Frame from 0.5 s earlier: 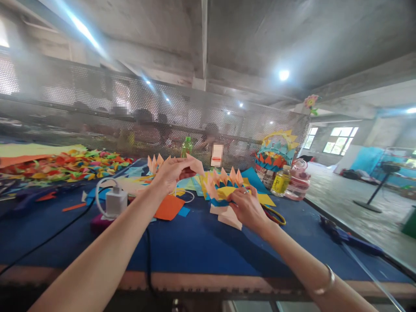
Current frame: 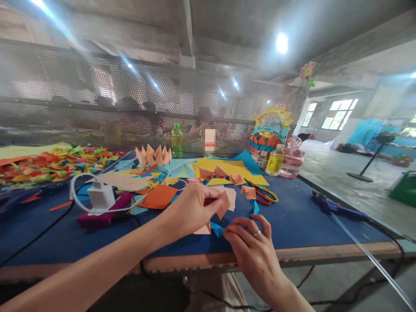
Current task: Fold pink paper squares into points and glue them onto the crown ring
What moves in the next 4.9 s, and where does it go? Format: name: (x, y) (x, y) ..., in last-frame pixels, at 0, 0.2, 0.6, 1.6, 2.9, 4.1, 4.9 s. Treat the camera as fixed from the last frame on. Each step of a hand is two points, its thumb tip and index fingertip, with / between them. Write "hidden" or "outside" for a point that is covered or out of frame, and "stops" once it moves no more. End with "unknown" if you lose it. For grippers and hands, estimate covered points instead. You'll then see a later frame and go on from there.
folded pink paper point: (222, 204) (230, 203) (234, 198) (227, 213) (227, 214) (230, 216) (226, 216)
left hand: (241, 202)/(242, 210) (242, 201)/(250, 208) (244, 201)/(251, 207) (235, 216)/(238, 219) (243, 211)/(240, 217) (265, 214)/(259, 215) (270, 215)/(260, 210)
right hand: (245, 237)/(235, 237) (245, 236)/(236, 236) (244, 231)/(241, 235) (249, 231)/(244, 239) (246, 223)/(245, 229) (242, 224)/(245, 228) (241, 224)/(245, 225)

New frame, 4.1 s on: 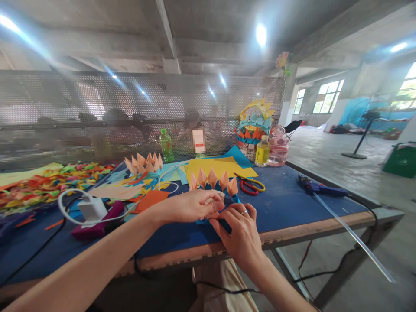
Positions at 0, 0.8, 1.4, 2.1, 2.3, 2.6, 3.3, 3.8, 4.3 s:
blue crown ring with pink points: (213, 196) (212, 197) (210, 204) (211, 191) (215, 164) (205, 157) (205, 168) stops
left hand: (243, 206)/(242, 208) (246, 206)/(243, 204) (230, 182)/(230, 180) (197, 154)/(201, 157) (188, 152)/(194, 155) (194, 167)/(198, 172) (201, 181)/(208, 181) (203, 183)/(208, 184) (210, 182)/(212, 185)
right hand: (228, 219)/(232, 222) (228, 219)/(232, 219) (224, 228)/(228, 214) (233, 200)/(234, 199) (232, 172)/(236, 173) (218, 161)/(220, 158) (225, 175)/(219, 174) (226, 176)/(223, 178) (210, 186)/(213, 187)

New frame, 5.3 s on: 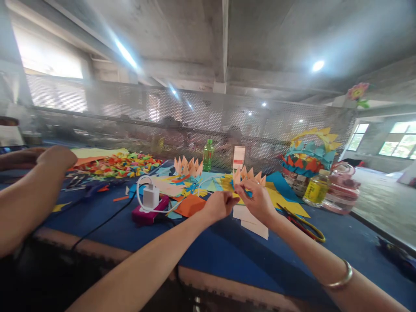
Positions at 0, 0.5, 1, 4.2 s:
blue hot glue gun: (402, 257) hidden hidden (413, 253)
right hand: (251, 185)/(251, 193) (181, 199)/(182, 193) (193, 178)/(194, 175) outside

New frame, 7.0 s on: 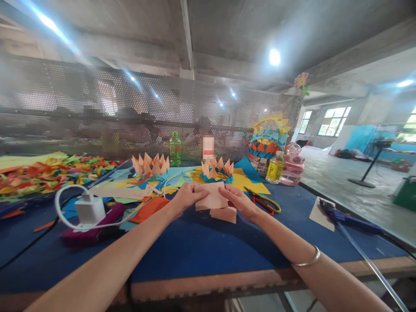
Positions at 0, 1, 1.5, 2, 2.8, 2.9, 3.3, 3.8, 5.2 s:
pink paper square: (211, 196) (214, 187) (213, 187) (213, 189) (213, 190) (213, 190) (214, 190) (215, 191) (210, 188)
left hand: (227, 193)/(223, 194) (216, 191)/(219, 186) (227, 186)/(227, 187) (228, 189)/(225, 189) (229, 191)/(226, 190) (229, 193)/(226, 191) (231, 197)/(224, 193) (232, 196)/(225, 194) (229, 195)/(220, 190)
right hand: (234, 188)/(232, 196) (237, 196)/(232, 182) (235, 189)/(238, 199) (232, 192)/(237, 199) (233, 191)/(236, 201) (233, 191)/(237, 201) (233, 192)/(238, 201) (229, 196)/(235, 203) (231, 196)/(234, 199)

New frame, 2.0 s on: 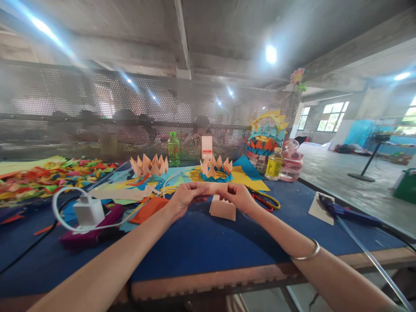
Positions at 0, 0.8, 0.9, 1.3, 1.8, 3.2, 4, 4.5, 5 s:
left hand: (226, 188)/(224, 187) (227, 190)/(224, 189) (228, 191)/(225, 189) (230, 195)/(222, 192) (230, 194)/(223, 192) (227, 193)/(218, 188) (227, 195)/(218, 190) (225, 196)/(216, 192) (228, 200)/(224, 202)
right hand: (231, 190)/(236, 197) (231, 189)/(235, 199) (231, 190)/(236, 199) (231, 190)/(237, 199) (227, 195)/(233, 201) (229, 195)/(232, 198) (230, 196)/(243, 201) (230, 195)/(236, 200) (228, 198)/(231, 200)

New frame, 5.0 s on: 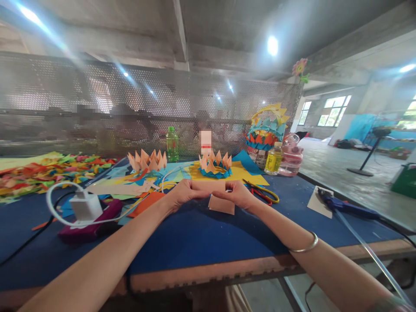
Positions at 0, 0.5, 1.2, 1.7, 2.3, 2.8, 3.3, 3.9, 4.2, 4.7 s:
pink paper square: (209, 186) (212, 188) (214, 184) (208, 186) (204, 182) (207, 186) (208, 182) (208, 186) (207, 187) (209, 202)
left hand: (227, 194)/(222, 197) (225, 195)/(220, 198) (215, 191)/(212, 191) (224, 193)/(216, 194) (218, 187)/(210, 190) (222, 191)/(215, 196) (226, 185)/(226, 185) (226, 191)/(224, 197) (227, 191)/(223, 193) (214, 208)/(220, 193)
right hand: (226, 193)/(229, 195) (227, 194)/(247, 195) (230, 190)/(249, 192) (230, 191)/(239, 195) (239, 180)/(241, 184) (233, 185)/(236, 184) (235, 186)/(232, 185) (233, 188)/(229, 189) (227, 195)/(224, 197) (230, 205)/(231, 210)

